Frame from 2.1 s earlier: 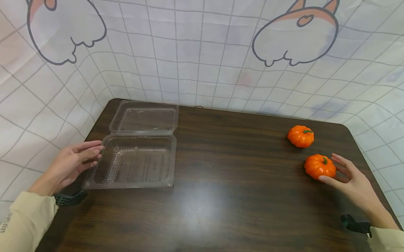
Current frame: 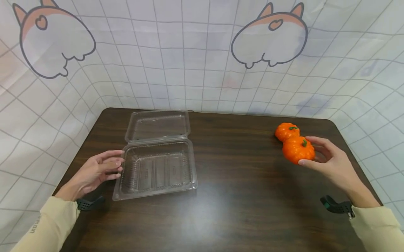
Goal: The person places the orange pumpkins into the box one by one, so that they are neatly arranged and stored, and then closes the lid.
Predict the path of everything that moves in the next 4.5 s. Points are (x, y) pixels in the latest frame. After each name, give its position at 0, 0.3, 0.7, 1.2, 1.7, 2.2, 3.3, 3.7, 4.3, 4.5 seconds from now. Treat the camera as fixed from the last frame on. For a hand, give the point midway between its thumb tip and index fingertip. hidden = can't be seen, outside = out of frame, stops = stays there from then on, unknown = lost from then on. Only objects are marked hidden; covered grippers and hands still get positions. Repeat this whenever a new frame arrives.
clear plastic clamshell box: (158, 156) (163, 157) (173, 159) (186, 160) (197, 161) (203, 161) (210, 161) stops
small orange pumpkin: (298, 150) (292, 148) (283, 145) (265, 147) (247, 150) (228, 151) (205, 160) (200, 164) (195, 170) (194, 172)
left hand: (125, 156) (131, 157) (140, 158) (154, 159) (164, 159) (170, 159) (176, 159) stops
right hand: (298, 149) (292, 147) (284, 145) (267, 145) (249, 148) (230, 150) (207, 158) (201, 161) (195, 166) (194, 168)

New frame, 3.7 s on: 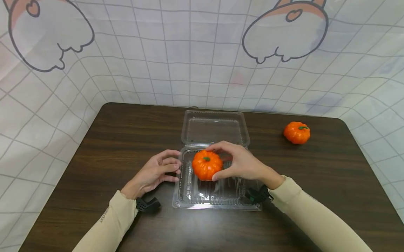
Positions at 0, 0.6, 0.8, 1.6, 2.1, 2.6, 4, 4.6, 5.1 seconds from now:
small orange pumpkin: (207, 165) (201, 171) (199, 174) (198, 179) stops
right hand: (208, 163) (201, 167) (200, 170) (201, 170) (206, 165) (218, 156) (276, 132) (295, 130) (304, 131)

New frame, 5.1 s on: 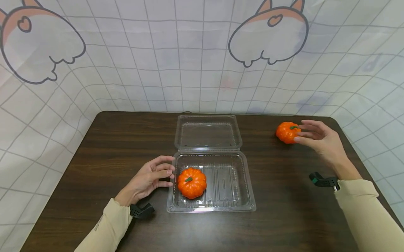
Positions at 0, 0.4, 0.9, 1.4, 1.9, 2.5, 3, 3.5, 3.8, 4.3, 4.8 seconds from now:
small orange pumpkin: (288, 132) (288, 132) (288, 132) (288, 132) (287, 132) (286, 134) (284, 133) (278, 135) (274, 136) (265, 141) (253, 149)
right hand: (294, 131) (297, 132) (295, 131) (290, 130) (287, 131) (288, 134) (287, 133) (281, 134) (277, 136) (270, 140) (261, 146)

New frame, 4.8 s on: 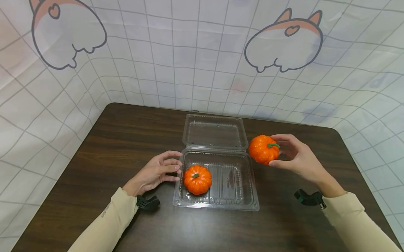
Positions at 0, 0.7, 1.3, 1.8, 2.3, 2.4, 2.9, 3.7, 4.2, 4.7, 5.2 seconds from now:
small orange pumpkin: (264, 150) (250, 160) (240, 168) (232, 172) (228, 174) (228, 174) (227, 178) (226, 182) (228, 185) stops
right hand: (268, 149) (254, 159) (244, 166) (236, 169) (232, 171) (231, 171) (229, 175) (227, 177) (229, 174) (237, 166) (248, 152)

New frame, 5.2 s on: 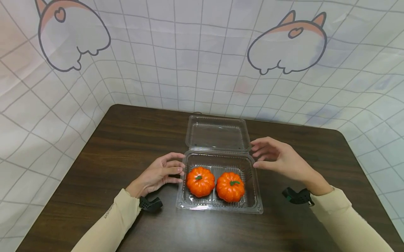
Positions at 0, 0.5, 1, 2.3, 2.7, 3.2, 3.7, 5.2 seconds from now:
right hand: (251, 154) (259, 143) (264, 136) (256, 137) (253, 135) (249, 134) (249, 132) (246, 128)

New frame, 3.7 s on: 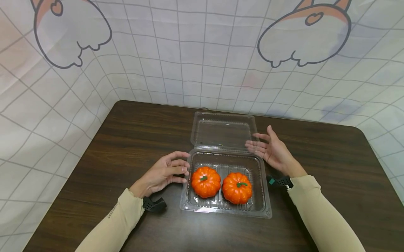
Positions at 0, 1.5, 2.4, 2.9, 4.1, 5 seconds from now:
right hand: (258, 130) (255, 125) (258, 118) (259, 116) (261, 116) (259, 127)

